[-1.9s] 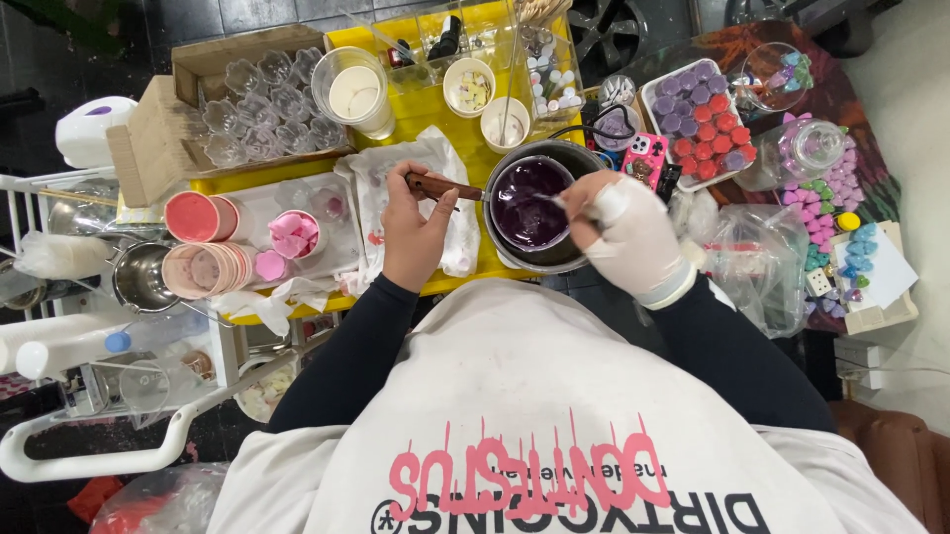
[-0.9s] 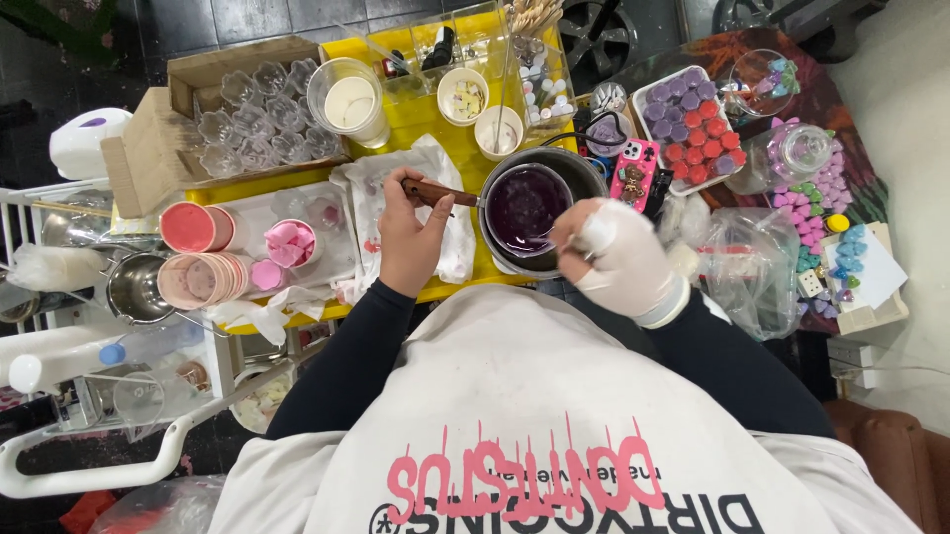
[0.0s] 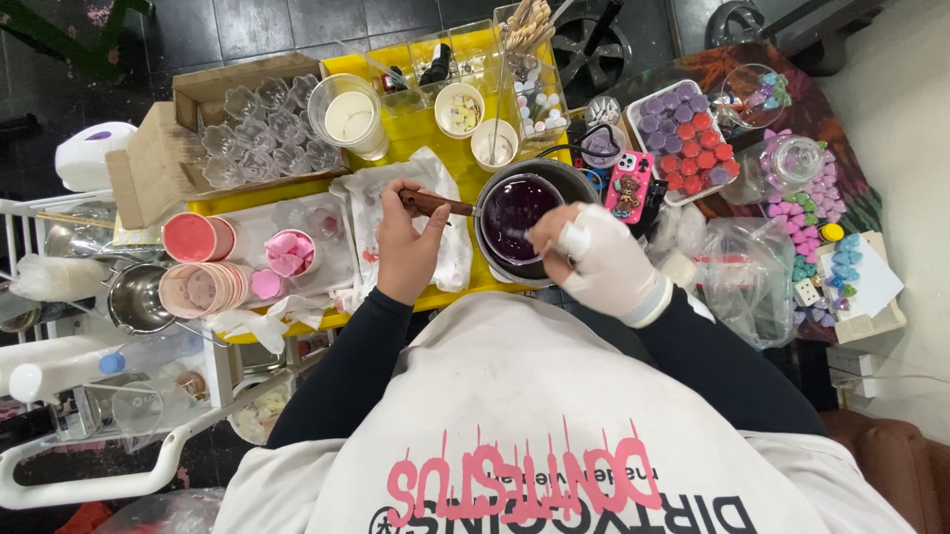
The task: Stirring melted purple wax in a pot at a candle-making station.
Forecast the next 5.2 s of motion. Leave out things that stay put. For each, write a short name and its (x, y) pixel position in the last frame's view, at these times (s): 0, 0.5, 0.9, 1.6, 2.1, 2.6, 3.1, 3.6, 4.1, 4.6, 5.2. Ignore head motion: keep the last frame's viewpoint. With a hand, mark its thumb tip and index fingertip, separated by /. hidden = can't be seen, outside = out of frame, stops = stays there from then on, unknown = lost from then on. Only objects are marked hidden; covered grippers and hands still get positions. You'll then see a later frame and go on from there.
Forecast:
small metal pot with wooden handle: (520, 218) (519, 217) (521, 218) (522, 218) (528, 218) (537, 220) stops
metal spoon with white wrapped handle: (549, 245) (555, 231) (550, 230) (572, 225) (583, 231) (574, 240) (568, 240) (583, 240) (588, 247) (579, 259) (573, 229)
left hand: (446, 208)/(419, 187) (445, 207)/(418, 187) (448, 207)/(419, 186) (447, 208)/(418, 185) (455, 209)/(428, 186) (461, 211)/(437, 188) stops
right hand: (552, 255)/(541, 246) (563, 239)/(557, 224) (555, 239)/(545, 227) (583, 246)/(577, 233) (594, 252)/(594, 243) (579, 257)/(583, 251) (579, 258)/(577, 245) (592, 251)/(591, 237) (601, 251)/(602, 238) (590, 256)/(590, 246) (571, 242)/(580, 226)

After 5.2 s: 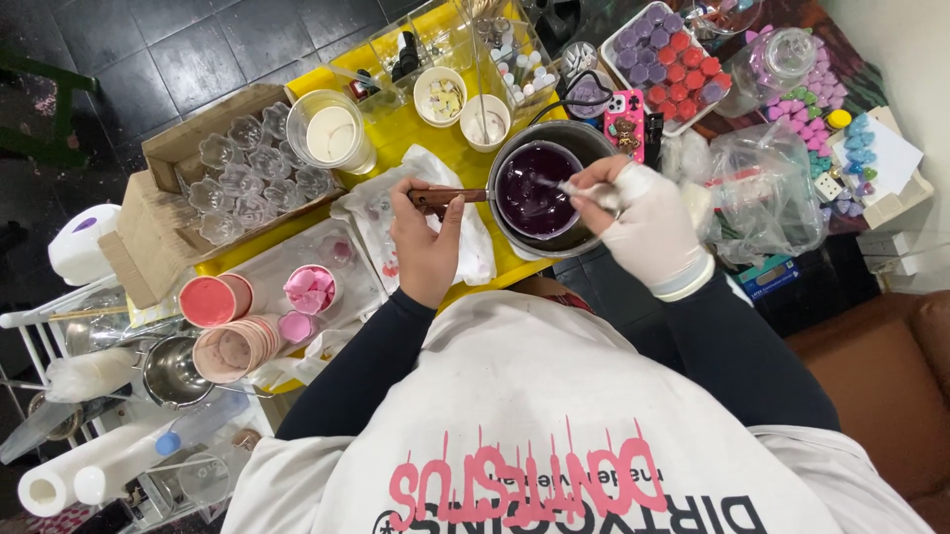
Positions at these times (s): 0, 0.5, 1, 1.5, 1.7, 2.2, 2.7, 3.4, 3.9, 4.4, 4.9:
small metal pot with wooden handle: (536, 190) (532, 191) (528, 195) (526, 192) (526, 191) (521, 187) (523, 184) (518, 175) (518, 164) (513, 157) (515, 155)
metal spoon with white wrapped handle: (574, 190) (564, 200) (557, 206) (568, 203) (595, 195) (571, 191) (571, 204) (574, 194) (595, 199) (591, 190) (575, 192)
left hand: (459, 199)/(427, 183) (455, 202)/(424, 184) (452, 203)/(421, 187) (450, 202)/(419, 185) (449, 200)/(416, 183) (443, 197)/(412, 181) (441, 194)/(422, 185) (455, 192)/(447, 178) (457, 176)/(452, 165) stops
right hand: (576, 204)/(581, 185) (573, 215)/(577, 205) (567, 228)/(574, 222) (575, 219)/(582, 214) (605, 208)/(607, 198) (576, 202)/(577, 192) (588, 219)/(603, 215) (592, 215)/(615, 218) (613, 225)/(636, 230) (615, 213)/(640, 210) (609, 187)/(628, 187)

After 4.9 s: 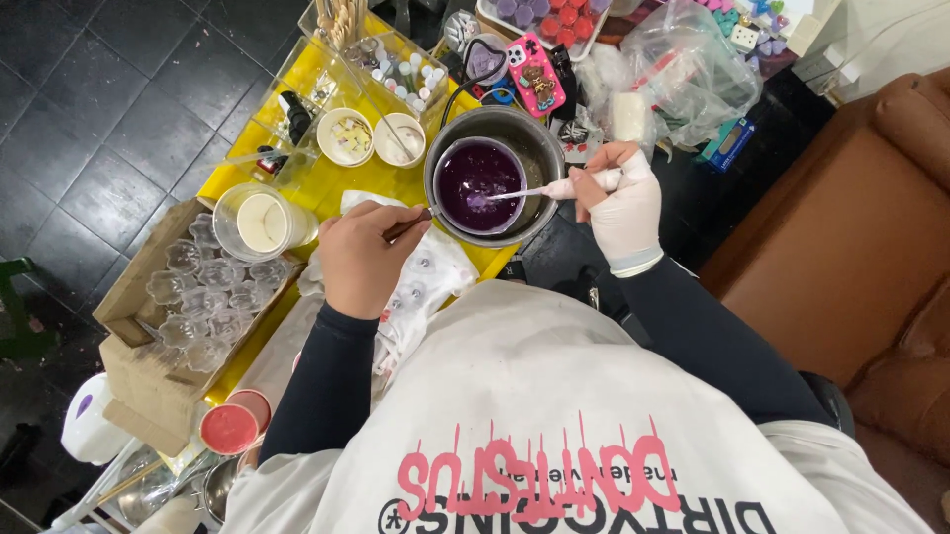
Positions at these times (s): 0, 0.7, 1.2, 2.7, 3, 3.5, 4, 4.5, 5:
metal spoon with white wrapped handle: (546, 190) (561, 163) (559, 168) (528, 181) (537, 204) (551, 200) (568, 182) (553, 177) (561, 170)
right hand: (576, 171)/(594, 164) (596, 152)/(617, 145) (584, 176)/(596, 164) (537, 200)/(540, 193) (547, 214)/(560, 205) (565, 214)/(595, 210) (590, 185)/(615, 172) (569, 157)/(591, 146) (573, 163)/(600, 137)

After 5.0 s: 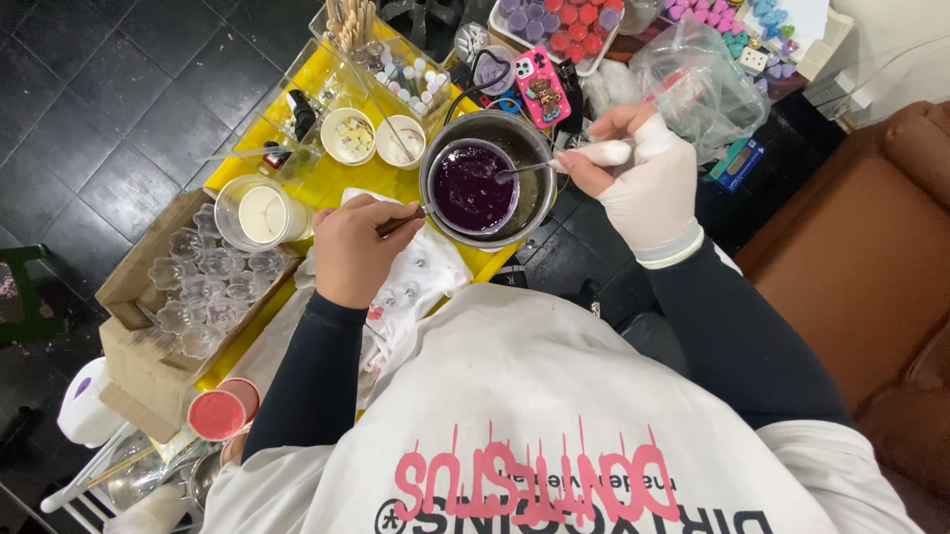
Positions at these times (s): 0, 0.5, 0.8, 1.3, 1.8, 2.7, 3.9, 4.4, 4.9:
metal spoon with white wrapped handle: (555, 163) (526, 158) (538, 196) (537, 208) (537, 187) (486, 224) (501, 212) (487, 212) (491, 216)
right hand: (567, 156)/(595, 132) (531, 171)/(535, 161) (535, 205)/(534, 195) (534, 211)/(531, 202) (537, 186)/(543, 182) (488, 239)/(490, 230) (500, 220)/(498, 206) (487, 219)/(486, 203) (491, 227)/(491, 216)

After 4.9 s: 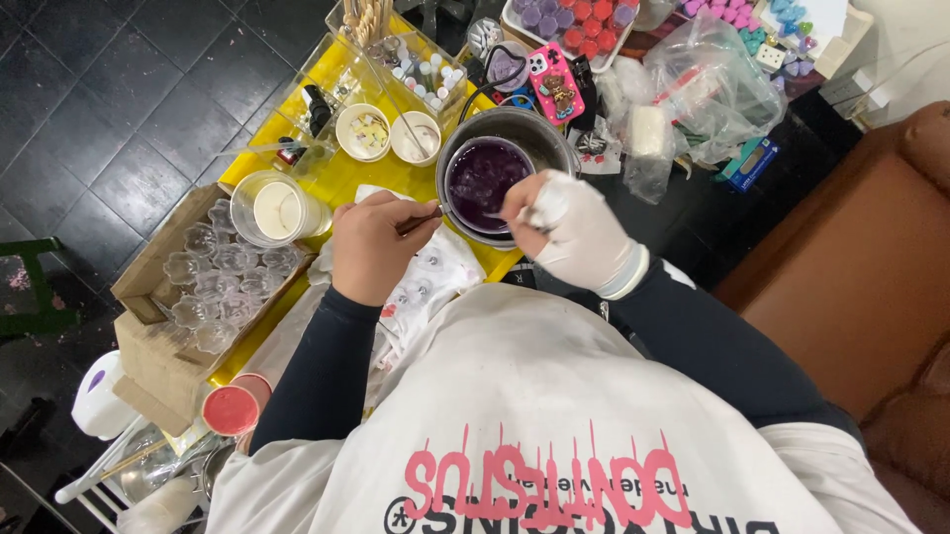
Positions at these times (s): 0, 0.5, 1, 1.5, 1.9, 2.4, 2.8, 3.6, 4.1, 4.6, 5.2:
metal spoon with white wrapped handle: (517, 217) (524, 207) (529, 205) (529, 204) (545, 181) (527, 163) (483, 138) (559, 153) (506, 132) (526, 144) (535, 203)
right hand: (516, 228)/(517, 217) (525, 214)/(525, 197) (531, 215)/(528, 202) (531, 212)/(527, 201) (542, 185)/(542, 173) (536, 178)/(541, 161) (491, 151)/(480, 132) (554, 141)/(564, 126) (506, 134)/(515, 124) (519, 134)/(532, 119) (533, 185)/(547, 183)

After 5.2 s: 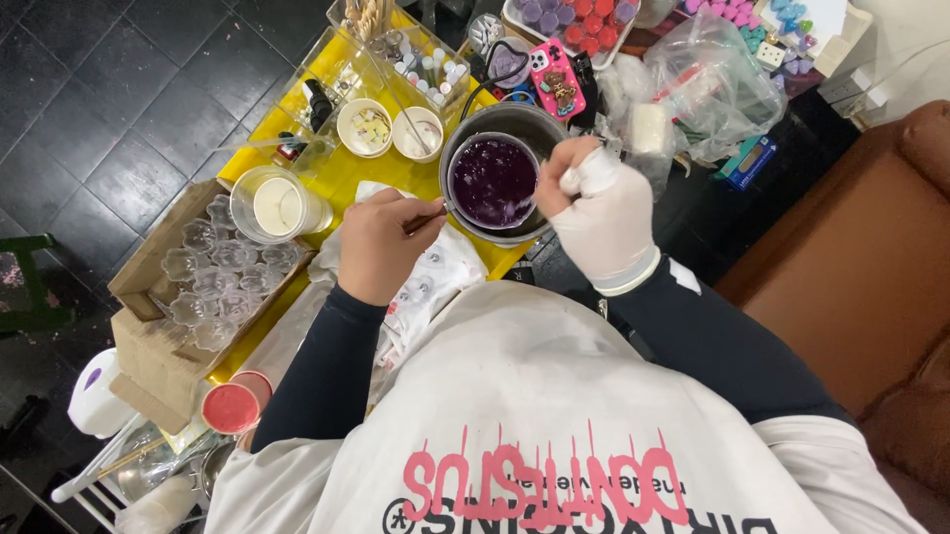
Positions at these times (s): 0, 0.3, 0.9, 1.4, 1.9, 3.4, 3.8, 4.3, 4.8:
metal spoon with white wrapped handle: (545, 194) (565, 174) (492, 143) (500, 187) (520, 211) (548, 178) (512, 190) (511, 193) (522, 191)
right hand: (543, 176)/(557, 174) (562, 156)/(579, 152) (477, 151)/(479, 138) (493, 206)/(491, 192) (524, 240)/(524, 230) (538, 189)/(537, 175) (512, 205)/(510, 194) (511, 213)/(518, 201) (522, 204)/(527, 184)

